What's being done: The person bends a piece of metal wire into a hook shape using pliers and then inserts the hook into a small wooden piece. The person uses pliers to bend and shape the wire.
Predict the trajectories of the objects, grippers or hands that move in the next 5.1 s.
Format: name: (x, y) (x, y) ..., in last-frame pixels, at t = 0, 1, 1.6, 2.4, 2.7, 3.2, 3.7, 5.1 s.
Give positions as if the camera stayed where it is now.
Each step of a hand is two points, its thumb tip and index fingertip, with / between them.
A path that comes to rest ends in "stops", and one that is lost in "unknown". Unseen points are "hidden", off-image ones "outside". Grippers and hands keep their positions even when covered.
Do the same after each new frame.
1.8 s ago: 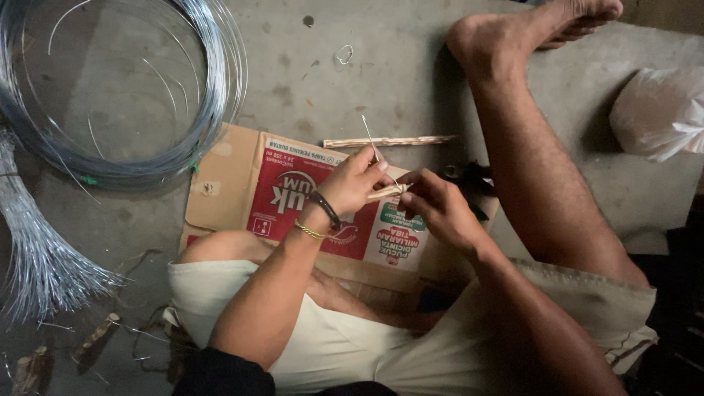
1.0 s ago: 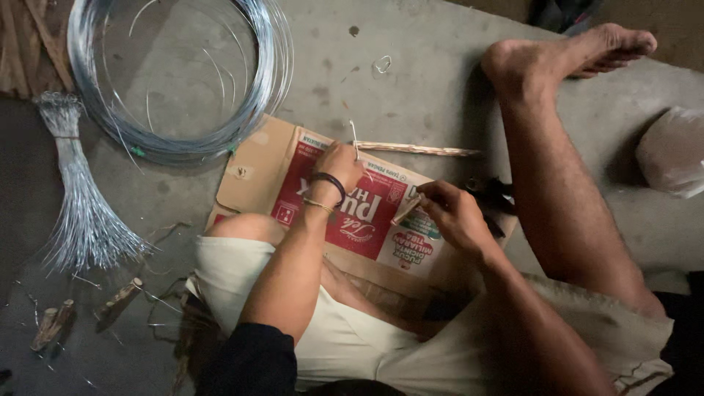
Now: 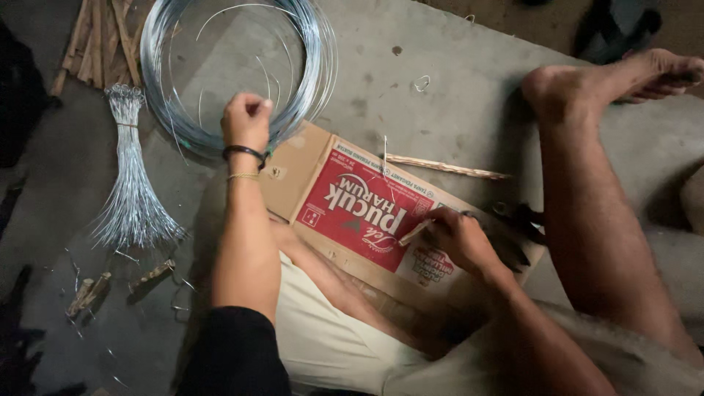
small wooden peg: (415, 232) (387, 165) (416, 203) (452, 195) (463, 194) (462, 194) (458, 206) (454, 204)
left hand: (266, 105)/(258, 105) (394, 170)/(388, 161) (413, 212)/(411, 192) (427, 176)/(423, 177) (440, 178)/(437, 176) (447, 194)/(448, 197) (446, 185)/(447, 183) (444, 185)/(448, 184)
right hand: (432, 226)/(428, 216) (420, 226)/(423, 214) (428, 207)/(423, 202) (458, 200)/(453, 184) (464, 194)/(470, 186) (462, 198)/(470, 192) (469, 202)/(464, 190) (461, 202)/(448, 190)

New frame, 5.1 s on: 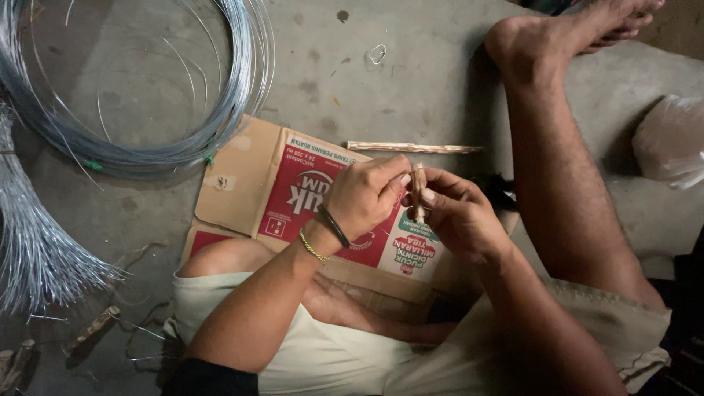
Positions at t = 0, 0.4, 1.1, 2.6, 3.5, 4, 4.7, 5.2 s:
left hand: (406, 175)/(410, 173) (405, 175)/(407, 170) (404, 175)/(409, 169) (406, 182)/(405, 173) (414, 196)/(431, 178) (412, 184)/(420, 169) (406, 177)/(412, 153) (407, 182)/(412, 151)
right hand: (427, 191)/(410, 177) (424, 193)/(406, 183) (426, 191)/(408, 177) (421, 185)/(420, 184) (433, 187)/(444, 176) (438, 185)/(427, 161) (433, 183)/(419, 165) (438, 182)/(423, 167)

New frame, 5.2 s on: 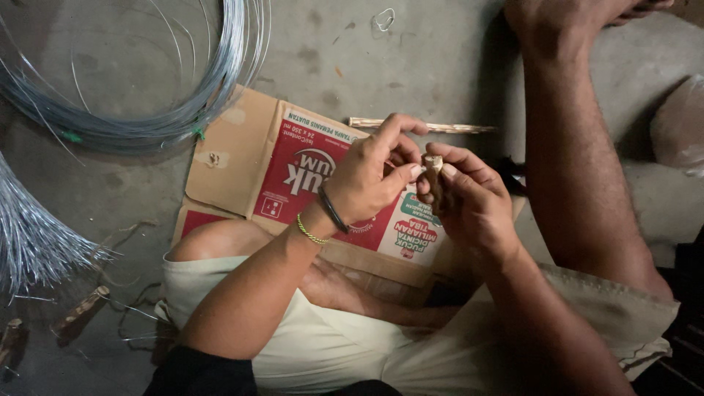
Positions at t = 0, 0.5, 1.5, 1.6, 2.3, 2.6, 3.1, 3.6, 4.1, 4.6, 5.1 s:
small wooden peg: (435, 183) (435, 183) (421, 177) (421, 182) (423, 194) (427, 194) (428, 193) (429, 194) (422, 189) stops
bent wire hook: hidden hidden (497, 130) (504, 144) (566, 162) (566, 161) (571, 164) (574, 153) (556, 147) stops
left hand: (416, 167)/(423, 132) (417, 160)/(419, 146) (417, 164)/(418, 150) (417, 169)/(421, 153) (424, 176)/(432, 163) (426, 171)/(441, 163) (432, 177)/(435, 163) (430, 183)/(437, 166) (426, 174)/(429, 156) (423, 168)/(430, 152) (431, 184)/(422, 155)
right hand: (448, 167)/(433, 150) (450, 169)/(435, 152) (423, 204)/(442, 178) (452, 186)/(474, 169) (467, 184)/(477, 169) (474, 184)/(480, 172) (477, 190)/(478, 172) (478, 182)/(482, 170) (470, 182)/(474, 167) stops

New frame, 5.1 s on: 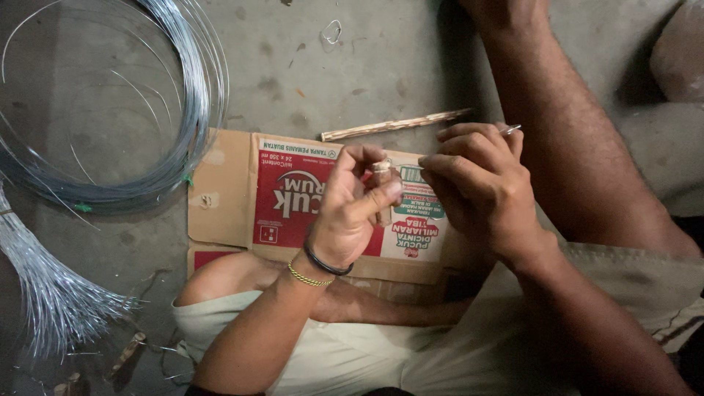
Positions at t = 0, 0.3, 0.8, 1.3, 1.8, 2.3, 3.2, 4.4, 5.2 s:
small wooden peg: (383, 191) (391, 183) (382, 192) (396, 197) (399, 197) (402, 202) (360, 169) (372, 176) (381, 184)
bent wire hook: (506, 132) (515, 132) (508, 134) (506, 122) (509, 130) (507, 125) (419, 102) (420, 112) (443, 123)
metal pliers: hidden hidden hidden hidden hidden hidden (466, 182) (401, 184) (402, 182)
left hand: (394, 185)/(383, 158) (386, 173)/(387, 144) (375, 167)/(387, 156) (389, 179)/(396, 166) (401, 194)/(395, 174) (394, 186)/(403, 171) (344, 153)/(343, 139) (363, 169)/(357, 154) (367, 173)/(366, 160)
right hand: (424, 177)/(426, 162) (429, 170)/(430, 157) (426, 175)/(425, 160) (443, 177)/(438, 168) (430, 182)/(433, 169) (433, 180)/(436, 166) (461, 180)/(456, 161) (414, 215)/(412, 172) (409, 207)/(412, 172)

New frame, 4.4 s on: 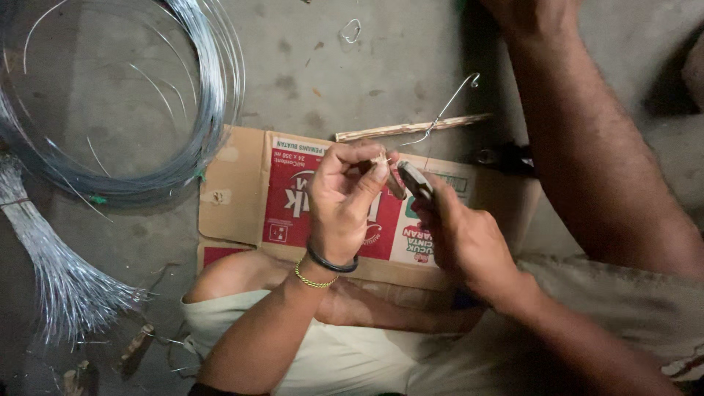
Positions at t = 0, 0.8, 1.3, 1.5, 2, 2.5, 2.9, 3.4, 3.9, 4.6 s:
small wooden peg: (391, 177) (399, 185) (396, 190) (396, 189) (404, 186) (401, 184) (390, 181) (373, 204) (379, 230) (381, 232)
bent wire hook: (442, 113) (466, 125) (472, 138) (477, 134) (479, 128) (476, 124) (468, 131) (472, 196) (461, 270) (465, 277)
metal pliers: (419, 186) (419, 184) (421, 191) (420, 185) (428, 185) (425, 181) (429, 202) (464, 233) (431, 250) (432, 257)
left hand: (381, 169)/(376, 154) (386, 173)/(385, 161) (382, 169)/(384, 159) (380, 168)/(382, 159) (391, 174)/(386, 164) (393, 170)/(386, 161) (385, 172)/(377, 159) (374, 198)/(368, 181) (383, 245)/(386, 225) (386, 250)/(383, 236)
right hand: (430, 217)/(431, 174) (426, 209)/(431, 174) (421, 217)/(424, 187) (431, 214)/(427, 180) (432, 204)/(436, 174) (427, 203)/(435, 171) (448, 253)/(434, 190) (482, 260)/(454, 241) (456, 276)/(421, 249) (452, 273)/(445, 292)

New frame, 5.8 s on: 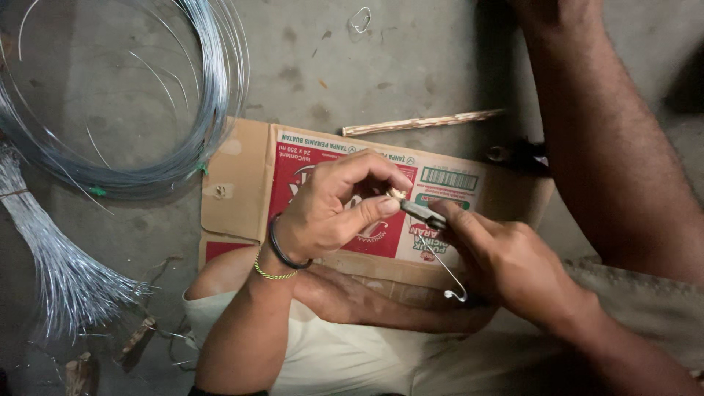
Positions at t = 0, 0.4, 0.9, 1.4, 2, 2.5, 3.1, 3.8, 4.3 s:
small wooden peg: (387, 201) (371, 221) (379, 189) (396, 200) (395, 195) (376, 219) (392, 195) (360, 222) (370, 175)
bent wire hook: (438, 261) (446, 276) (440, 204) (466, 149) (444, 140) (453, 201) (472, 230) (402, 261) (436, 190)
metal pliers: (429, 218) (423, 216) (500, 200) (439, 244) (438, 229) (422, 207) (436, 234) (418, 214) (546, 141)
left hand: (396, 202)/(404, 190) (390, 201)/(399, 189) (380, 190)/(388, 170) (389, 203)/(404, 189) (393, 201)/(401, 179) (385, 189)/(390, 182) (391, 196)/(395, 178) (390, 186)/(391, 185) (366, 170)/(370, 154)
right hand: (454, 257)/(441, 207) (472, 250)/(436, 196) (500, 235)/(479, 204) (453, 260)/(424, 264) (450, 255)/(433, 251) (444, 233)/(437, 201) (450, 249)/(420, 252) (456, 244)/(436, 200) (533, 164)/(533, 140)

